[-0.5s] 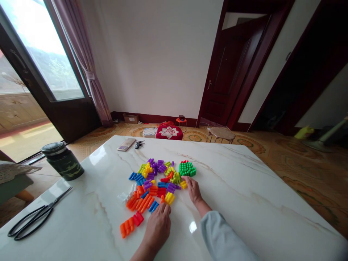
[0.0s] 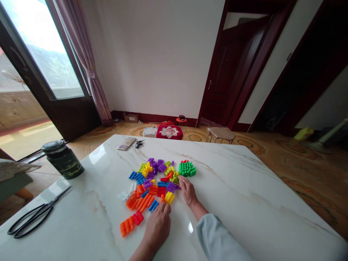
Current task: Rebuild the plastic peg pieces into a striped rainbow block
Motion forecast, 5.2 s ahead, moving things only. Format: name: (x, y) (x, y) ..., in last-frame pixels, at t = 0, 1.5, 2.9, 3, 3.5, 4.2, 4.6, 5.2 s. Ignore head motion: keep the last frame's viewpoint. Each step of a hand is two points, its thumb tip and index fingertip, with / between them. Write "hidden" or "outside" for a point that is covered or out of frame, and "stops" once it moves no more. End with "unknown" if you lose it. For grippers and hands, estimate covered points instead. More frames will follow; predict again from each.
red peg piece: (162, 191) (162, 191) (162, 191) (162, 191) (162, 191) (162, 191) (166, 193) (171, 196)
left hand: (165, 216)/(170, 216) (165, 216)/(170, 216) (165, 216)/(170, 217) (165, 216)/(170, 217) (165, 217)/(170, 217) (163, 216)/(170, 207) (158, 198)/(166, 189) (163, 196)/(165, 189)
right hand: (180, 180)/(177, 176) (187, 179)/(184, 179) (185, 206)/(186, 192) stops

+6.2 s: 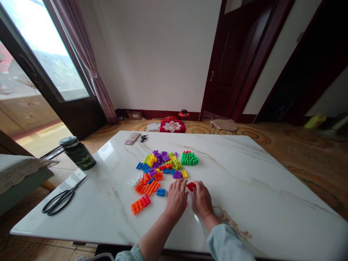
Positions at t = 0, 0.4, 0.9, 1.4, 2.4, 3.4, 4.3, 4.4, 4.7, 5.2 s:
red peg piece: (191, 186) (197, 182) (197, 181) (195, 181) (189, 169) (186, 165) stops
small yellow peg piece: (184, 174) (185, 174) hidden hidden (171, 172) stops
left hand: (187, 193)/(188, 183) (192, 192)/(194, 181) (182, 180)/(180, 171) (185, 174)/(180, 164) (176, 216)/(183, 201) stops
right hand: (195, 188)/(192, 183) (200, 184)/(199, 178) (200, 185)/(198, 178) (199, 185)/(197, 178) (191, 171)/(190, 168) (189, 173)/(185, 168) (184, 186)/(184, 176) (183, 190)/(184, 179) stops

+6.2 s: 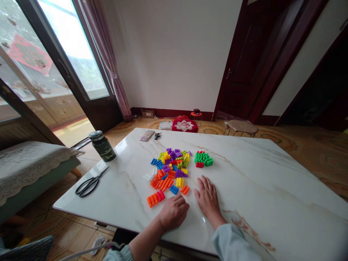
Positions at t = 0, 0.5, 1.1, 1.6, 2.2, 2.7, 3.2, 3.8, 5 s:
red peg piece: (174, 162) (174, 162) (175, 161) (195, 187) (198, 191) (207, 184) (210, 168) (209, 167) (206, 166)
left hand: (186, 209)/(188, 212) (180, 187)/(184, 181) (174, 161)/(174, 160) (194, 188)/(198, 188) (190, 210)/(196, 196) stops
right hand: (197, 189)/(198, 178) (197, 189)/(198, 179) (197, 189)/(198, 178) (198, 189)/(196, 180) (199, 189)/(196, 190) (207, 183)/(206, 182) (211, 169)/(209, 166) (209, 168)/(209, 165) (204, 182)/(202, 174)

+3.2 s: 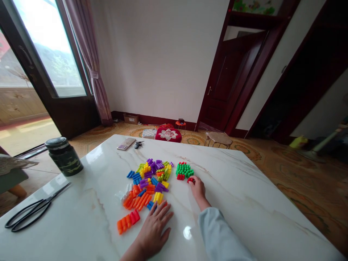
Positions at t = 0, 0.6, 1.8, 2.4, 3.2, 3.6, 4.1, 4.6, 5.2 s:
red peg piece: (135, 216) (135, 216) (135, 216) (135, 216) (135, 216) (136, 217) (139, 212) (139, 212) (173, 211)
left hand: (166, 230)/(174, 215) (166, 230)/(174, 214) (167, 232)/(174, 215) (165, 230)/(171, 216) (158, 226)/(166, 216) (134, 222)/(137, 212) (132, 220)/(138, 213) (136, 217)/(137, 213) (171, 217)/(175, 212)
right hand: (192, 182)/(190, 178) (190, 181)/(190, 177) (184, 197)/(183, 187) (180, 205)/(182, 193) (181, 205)/(182, 193) (181, 205)/(182, 193) (181, 205)/(182, 193) (181, 205)/(181, 193) (175, 213)/(171, 206)

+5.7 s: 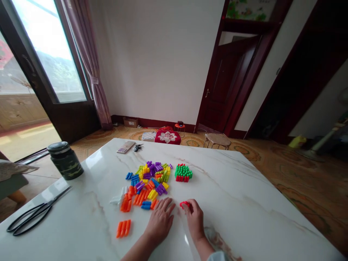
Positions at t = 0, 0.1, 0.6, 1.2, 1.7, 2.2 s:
red peg piece: (184, 204) (191, 199) (190, 162) (186, 165) stops
right hand: (186, 204)/(186, 205) (193, 197)/(192, 197) (191, 163)/(189, 163) (188, 162)/(187, 165) (187, 159)/(186, 165) (193, 171)/(190, 173)

